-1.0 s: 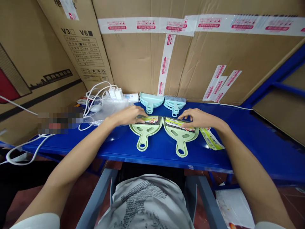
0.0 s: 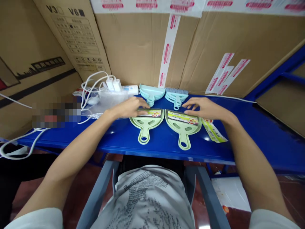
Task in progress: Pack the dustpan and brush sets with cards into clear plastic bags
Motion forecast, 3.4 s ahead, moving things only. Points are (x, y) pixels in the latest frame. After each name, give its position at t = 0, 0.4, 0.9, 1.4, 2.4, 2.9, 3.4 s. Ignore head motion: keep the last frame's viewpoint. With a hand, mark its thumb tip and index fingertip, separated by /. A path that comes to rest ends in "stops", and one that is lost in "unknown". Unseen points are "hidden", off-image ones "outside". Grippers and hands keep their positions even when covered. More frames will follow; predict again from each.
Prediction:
left hand: (148, 114)/(151, 111) (143, 120)/(148, 108) (140, 128)/(150, 107) (146, 109)/(146, 103) (143, 101)/(144, 102) (146, 103)/(147, 104) (143, 100)/(145, 101)
right hand: (184, 113)/(180, 108) (195, 133)/(181, 109) (195, 135)/(177, 111) (188, 121)/(178, 105) (193, 130)/(179, 108) (194, 131)/(178, 108) (188, 120)/(181, 109)

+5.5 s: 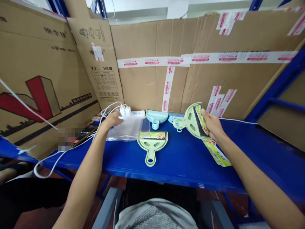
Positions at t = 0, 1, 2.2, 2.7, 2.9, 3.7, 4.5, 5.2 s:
green dustpan and brush set: (193, 121) (193, 120) (181, 125) (175, 131) (177, 127) (170, 123) (171, 122) (169, 124)
yellow-green label card: (202, 120) (202, 119) (191, 125) (184, 130) (188, 126) (183, 124) (182, 122) (180, 124)
clear plastic bag: hidden (156, 115) (169, 126) (167, 130) (168, 127) (168, 125) (172, 125) (173, 126)
right hand: (200, 109)/(197, 116) (203, 108)/(200, 116) (195, 113)/(202, 126) (186, 117)/(191, 129) (191, 115)/(194, 127) (184, 123)/(184, 112) (179, 133)/(181, 110) (176, 134)/(179, 111)

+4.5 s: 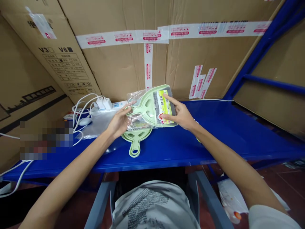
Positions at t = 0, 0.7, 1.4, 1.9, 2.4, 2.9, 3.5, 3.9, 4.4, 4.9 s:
green dustpan and brush set: (152, 107) (151, 110) (151, 111) (152, 116) (151, 115) (155, 119) (159, 118) (155, 115) (152, 111) (153, 111)
yellow-green label card: (164, 106) (163, 109) (164, 110) (161, 115) (161, 113) (164, 119) (171, 118) (165, 115) (161, 110) (163, 110)
clear plastic bag: (148, 110) (148, 112) (150, 115) (151, 118) (152, 117) (156, 121) (161, 121) (163, 117) (159, 111) (158, 111)
left hand: (132, 106)/(136, 103) (137, 110)/(138, 104) (134, 106)/(139, 108) (135, 107)/(141, 108) (134, 106)/(141, 109) (137, 109)/(144, 112) (141, 114)/(138, 120) (136, 110)/(142, 112) (134, 107)/(139, 109) (134, 107)/(139, 108)
right hand: (161, 118)/(162, 93) (159, 119)/(160, 94) (165, 107)/(164, 92) (165, 107)/(162, 100) (169, 107)/(167, 97) (166, 107)/(165, 107) (171, 98)/(172, 104) (179, 93)/(177, 99) (172, 101)/(171, 103) (170, 102)/(169, 104)

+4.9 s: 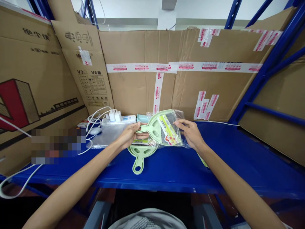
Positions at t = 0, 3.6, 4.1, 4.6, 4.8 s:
green dustpan and brush set: (160, 128) (189, 127) (190, 126) (189, 126) (187, 127)
yellow-green label card: (169, 129) (189, 123) stops
clear plastic bag: (164, 129) (191, 126) (192, 126) (190, 125) (189, 126)
left hand: (142, 123)/(147, 124) (129, 116)/(132, 119) (143, 192)/(149, 198) (135, 185)/(146, 179) (143, 164)/(141, 161)
right hand: (176, 122)/(175, 124) (195, 136)/(191, 131) (199, 134)/(194, 125) (186, 130)/(180, 126) (180, 132)/(176, 130)

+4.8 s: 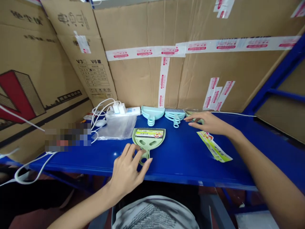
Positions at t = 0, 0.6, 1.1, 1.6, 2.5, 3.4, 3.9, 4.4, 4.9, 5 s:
green dustpan and brush set: (148, 141) (146, 151) (159, 157) (158, 148) (156, 141) (184, 100) (180, 103) (177, 118) (182, 115) (181, 115)
yellow-green label card: (149, 134) (151, 143) (164, 149) (166, 143) (166, 135) (193, 101) (189, 104) (184, 117) (192, 115) (190, 114)
clear plastic bag: (117, 127) (117, 127) (117, 127) (117, 127) (117, 127) (125, 129) (136, 136) (149, 158) (144, 127) (144, 128)
left hand: (148, 156)/(147, 153) (137, 171)/(130, 179) (142, 174)/(137, 187) (142, 166)/(133, 178) (133, 155)/(124, 163) (122, 131)/(119, 123) (124, 129)/(123, 121) (138, 149)/(136, 139) (133, 123)/(129, 114) (133, 127)/(130, 118)
right hand: (189, 124)/(184, 121) (171, 137)/(166, 134) (167, 142)/(159, 133) (172, 148)/(159, 130) (176, 148)/(162, 122) (193, 113)/(199, 92) (191, 115)/(195, 95) (188, 127)/(183, 107) (197, 121)/(191, 102) (194, 124)/(188, 105)

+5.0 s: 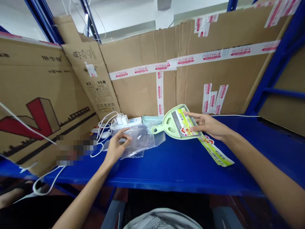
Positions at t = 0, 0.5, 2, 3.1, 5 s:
green dustpan and brush set: (177, 123) (170, 129) (163, 128) (168, 130) hidden
yellow-green label card: (187, 122) (179, 128) (173, 128) (176, 130) hidden
clear plastic bag: (143, 138) (144, 147) (152, 132) (162, 137) hidden
left hand: (133, 138)/(130, 130) (128, 141)/(127, 138) (147, 130)/(149, 121) (153, 134)/(158, 126) (155, 138)/(161, 134)
right hand: (188, 131)/(182, 113) (182, 136)/(175, 118) (176, 137)/(173, 115) (178, 119)/(174, 119) unknown

